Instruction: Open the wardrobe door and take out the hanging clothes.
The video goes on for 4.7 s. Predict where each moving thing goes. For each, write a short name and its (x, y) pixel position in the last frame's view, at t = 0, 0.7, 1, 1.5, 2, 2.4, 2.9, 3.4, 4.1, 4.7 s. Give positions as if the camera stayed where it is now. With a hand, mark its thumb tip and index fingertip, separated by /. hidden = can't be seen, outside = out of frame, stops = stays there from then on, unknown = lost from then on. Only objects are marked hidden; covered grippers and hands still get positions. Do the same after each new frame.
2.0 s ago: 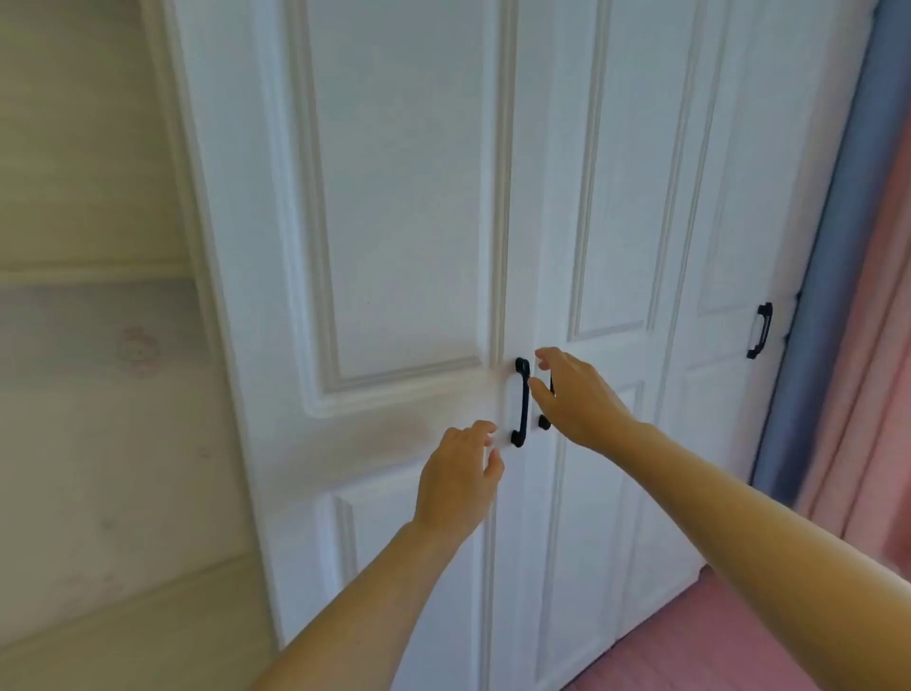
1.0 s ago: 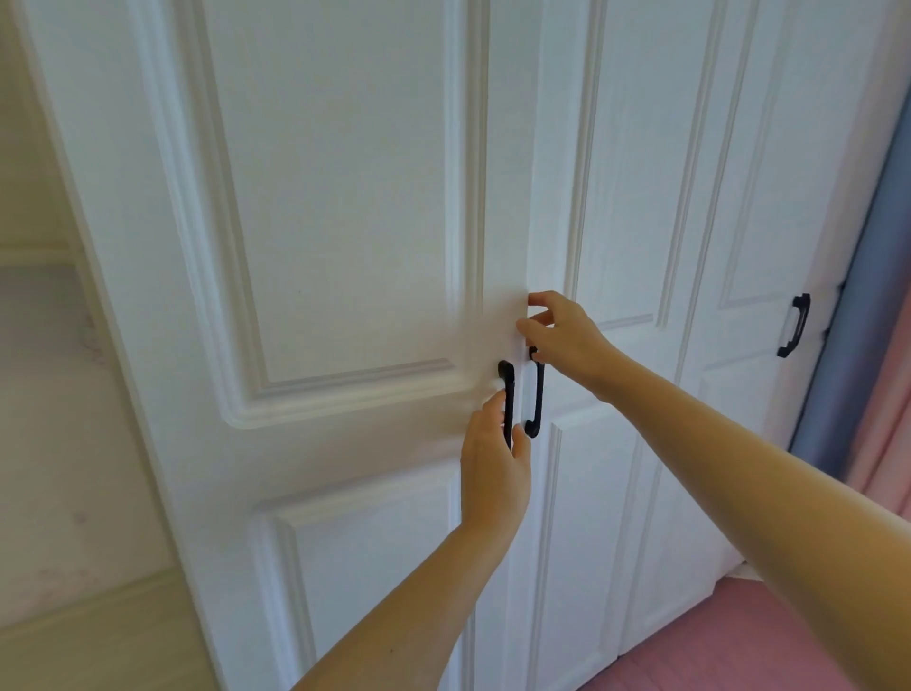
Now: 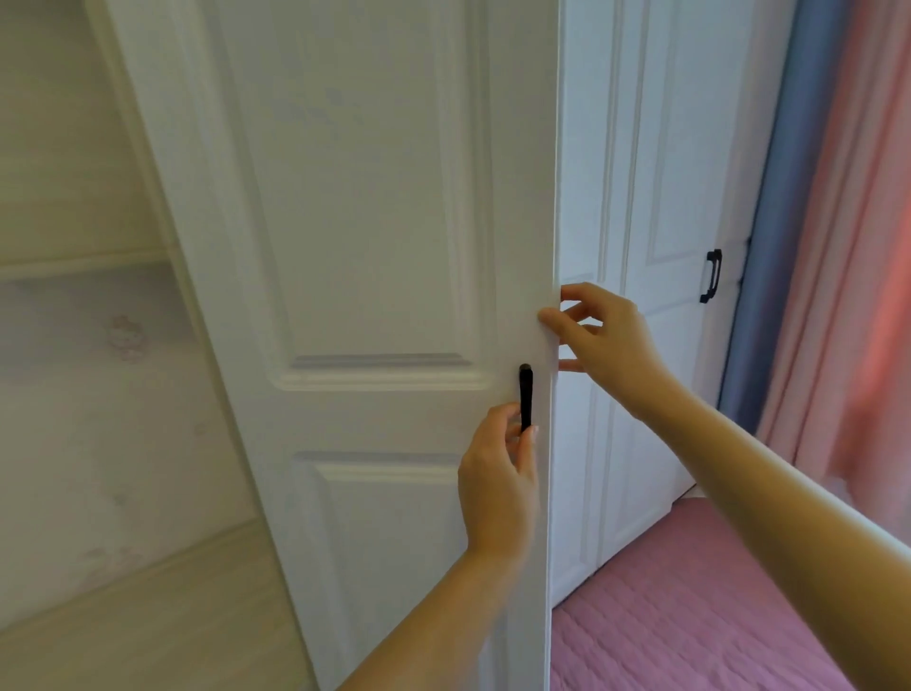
white wardrobe door with black handle: (384, 335) (357, 378) (349, 399) (306, 412) (291, 429) (255, 443) outside stops
camouflage jacket and white shirt on hangers: hidden hidden hidden (375, 566) (375, 566) (375, 566) (375, 566) (375, 566) (375, 566) (368, 423)
left hand: (534, 424)/(527, 407) outside/(351, 585) outside/(270, 610) outside outside outside outside/(395, 643) (388, 435)/(388, 406) (336, 361)/(324, 329) (318, 324)/(324, 335)
right hand: (543, 308)/(546, 296) (392, 482)/(393, 382) (307, 551)/(293, 401) (95, 662)/(101, 437) outside/(34, 459) outside/(164, 540) (470, 563)/(448, 502) (446, 432)/(431, 403) (367, 362)/(365, 340) (362, 343)/(359, 325)

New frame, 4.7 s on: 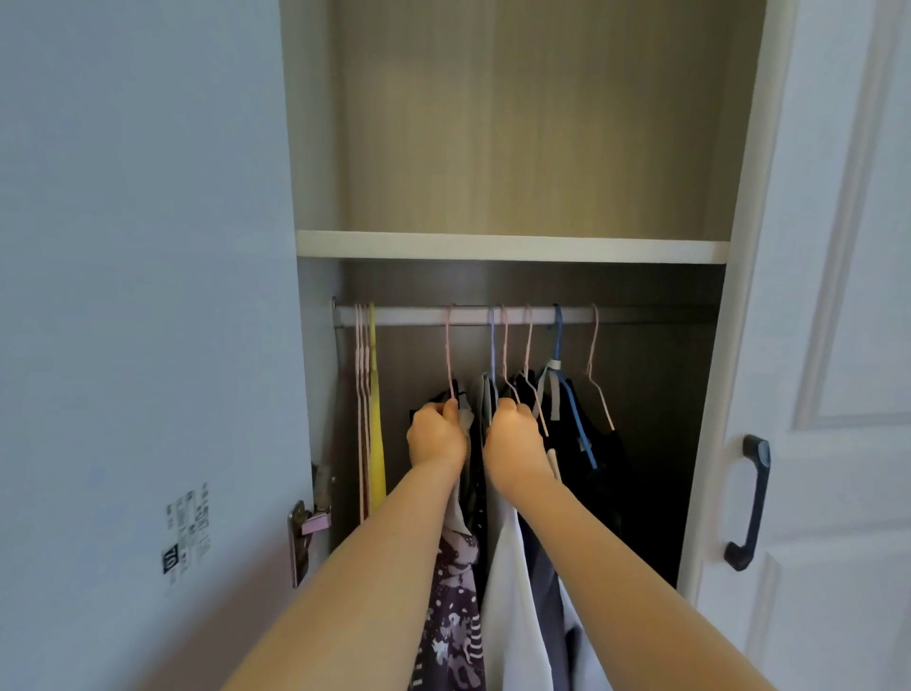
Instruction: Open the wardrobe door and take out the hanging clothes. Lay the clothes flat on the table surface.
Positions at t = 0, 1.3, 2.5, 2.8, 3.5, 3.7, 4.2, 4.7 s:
camouflage jacket and white shirt on hangers: (477, 577) outside hidden hidden hidden hidden hidden hidden
left hand: (448, 399)/(453, 411) (501, 428)/(515, 419) unknown
right hand: (498, 437)/(500, 409) (562, 452)/(551, 439) unknown

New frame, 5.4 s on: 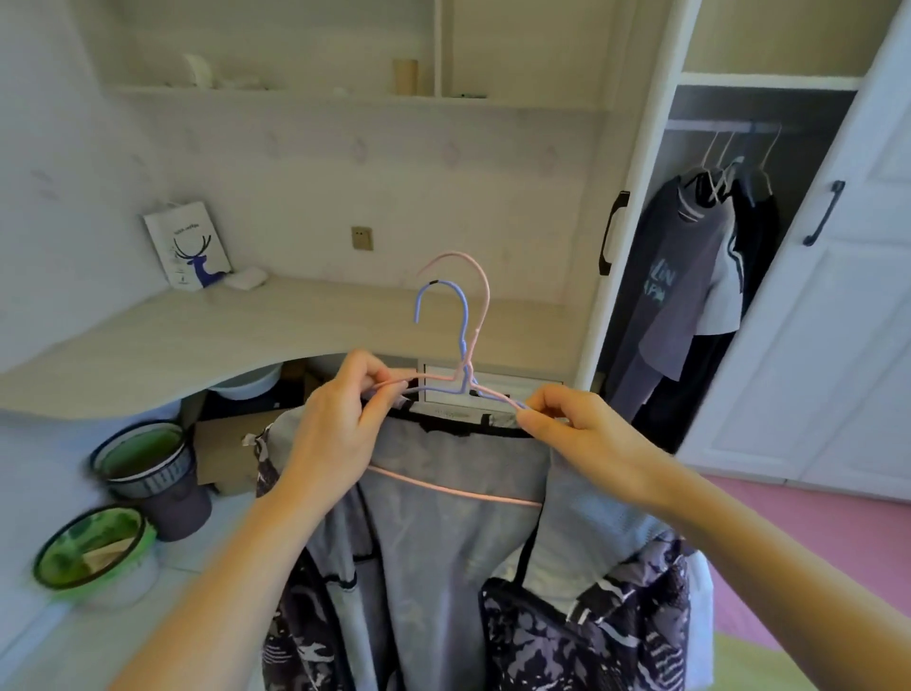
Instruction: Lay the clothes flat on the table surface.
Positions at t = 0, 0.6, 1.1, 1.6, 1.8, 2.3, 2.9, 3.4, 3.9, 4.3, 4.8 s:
camouflage jacket and white shirt on hangers: (470, 563) (238, 440) (182, 391) (200, 319) (203, 302) (182, 281) (117, 280) (138, 269) (164, 281) (178, 306) (186, 329)
left hand: (403, 379)/(389, 388) (231, 345)/(225, 349) (178, 320)/(177, 316) (173, 271)/(169, 266) (168, 265)/(164, 261) (114, 252)/(113, 258) (55, 247)/(54, 247) (70, 232)/(69, 237) (112, 253)/(111, 257) (129, 282)/(126, 285) (139, 304)/(135, 309)
right hand: (514, 411)/(523, 431) (333, 354)/(341, 361) (268, 312)/(280, 312) (247, 257)/(258, 263) (239, 246)/(252, 254) (211, 230)/(221, 237) (183, 243)/(185, 238) (188, 232)/(179, 224) (204, 251)/(198, 243) (209, 274)/(205, 270) (221, 301)/(216, 295)

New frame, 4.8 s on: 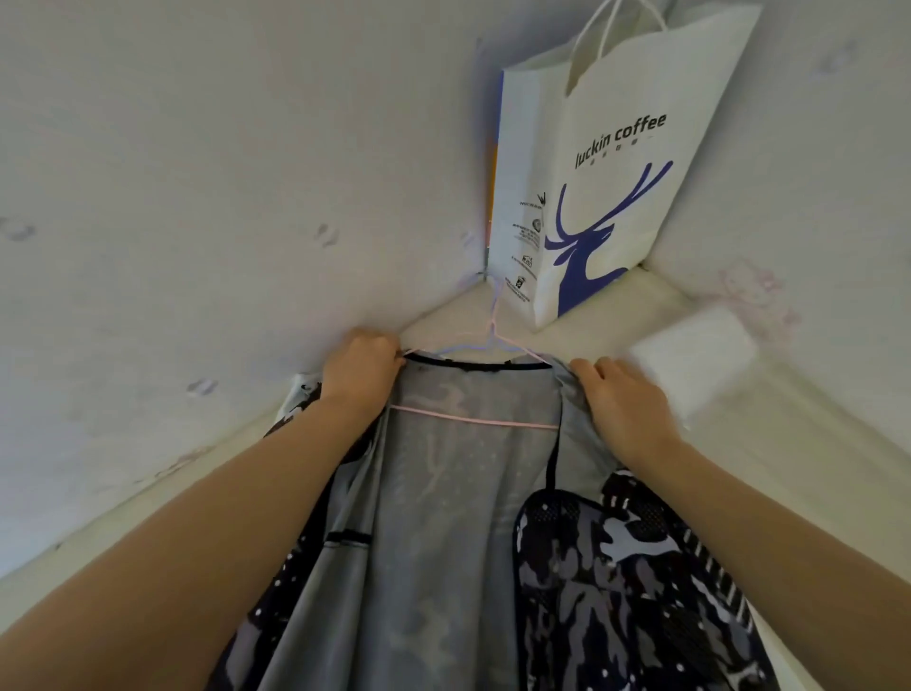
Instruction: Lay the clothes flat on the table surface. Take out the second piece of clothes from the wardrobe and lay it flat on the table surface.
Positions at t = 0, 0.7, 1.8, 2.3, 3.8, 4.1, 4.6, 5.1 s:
camouflage jacket and white shirt on hangers: (470, 541) (437, 663) (441, 677) (444, 644) outside stops
left hand: (400, 352)/(388, 356) (323, 530)/(302, 502) (419, 553)/(413, 542) (406, 494)/(392, 421) outside unknown
right hand: (593, 412)/(586, 382) (572, 557)/(548, 493) (503, 457)/(511, 428) (508, 490)/(543, 427) outside unknown

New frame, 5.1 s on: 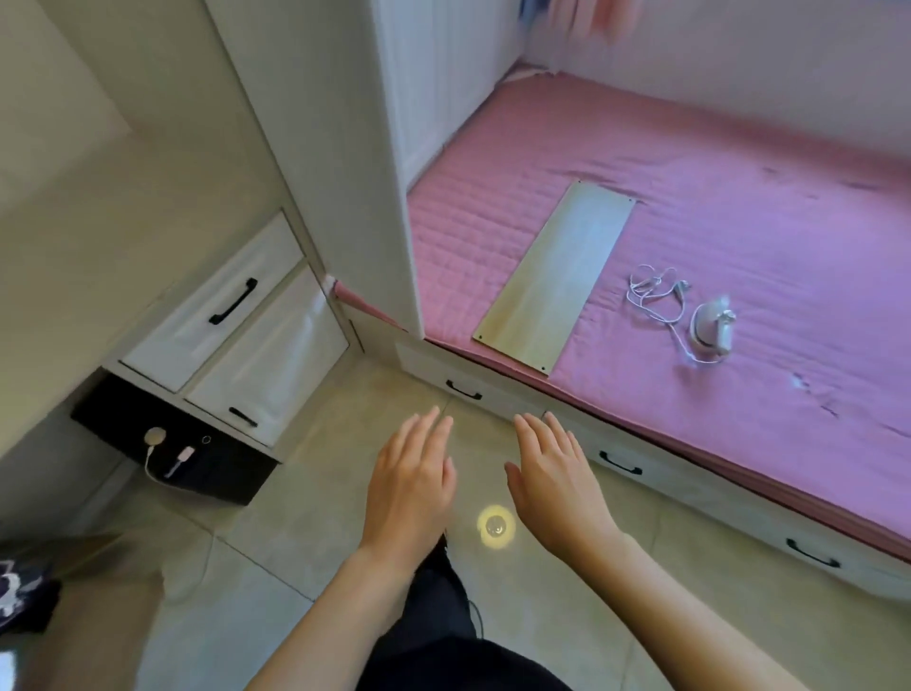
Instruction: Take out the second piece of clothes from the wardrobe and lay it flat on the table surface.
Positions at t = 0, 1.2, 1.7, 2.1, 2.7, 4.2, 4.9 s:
gray T-shirt and striped white shirt on hangers: hidden outside outside outside outside (263, 5) outside
left hand: (443, 464)/(444, 421) (487, 184)/(474, 162) (442, 107)/(426, 90) (386, 19)/(368, 3) outside outside outside
right hand: (506, 460)/(518, 409) (531, 178)/(528, 156) (497, 95)/(484, 74) (432, 6)/outside outside outside outside

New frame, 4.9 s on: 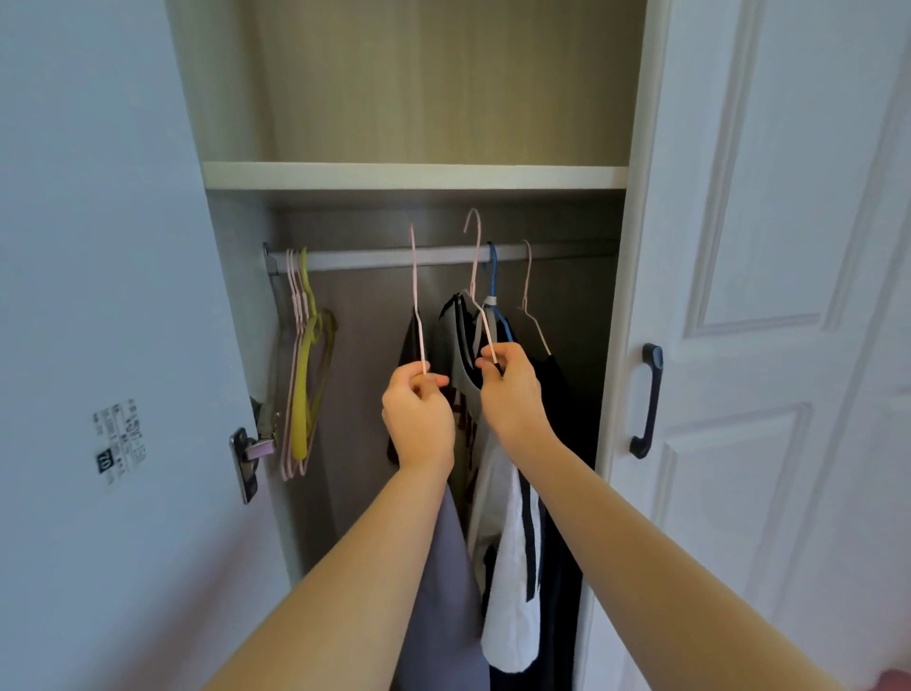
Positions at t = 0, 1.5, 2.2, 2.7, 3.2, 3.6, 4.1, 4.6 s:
gray T-shirt and striped white shirt on hangers: (467, 520) outside hidden hidden hidden hidden hidden hidden

